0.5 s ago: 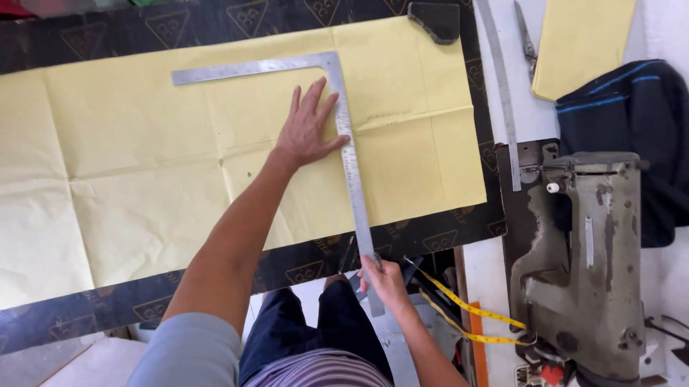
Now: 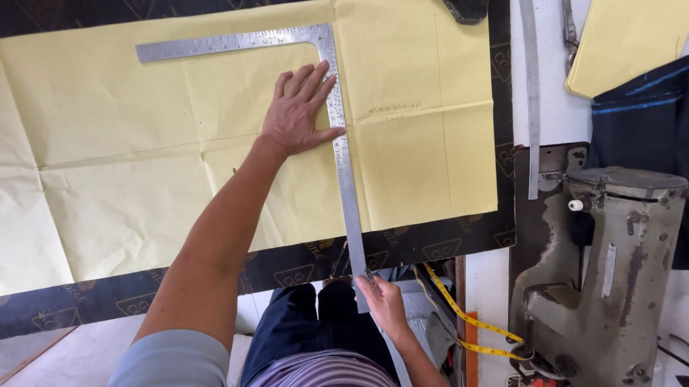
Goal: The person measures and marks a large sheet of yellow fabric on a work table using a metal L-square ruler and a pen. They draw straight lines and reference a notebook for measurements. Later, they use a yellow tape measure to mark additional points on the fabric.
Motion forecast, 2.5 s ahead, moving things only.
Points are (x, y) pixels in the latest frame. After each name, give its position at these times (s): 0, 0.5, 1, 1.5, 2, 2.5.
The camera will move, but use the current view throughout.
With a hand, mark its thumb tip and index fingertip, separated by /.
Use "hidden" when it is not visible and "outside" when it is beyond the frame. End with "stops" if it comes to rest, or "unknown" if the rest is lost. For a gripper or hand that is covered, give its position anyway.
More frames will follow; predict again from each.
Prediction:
silver pen: (370, 277) (373, 277) (429, 173) (363, 32) stops
right hand: (360, 280)/(368, 300) (363, 283)/(363, 286) (410, 158)/(400, 156) (343, 27)/(338, 22) stops

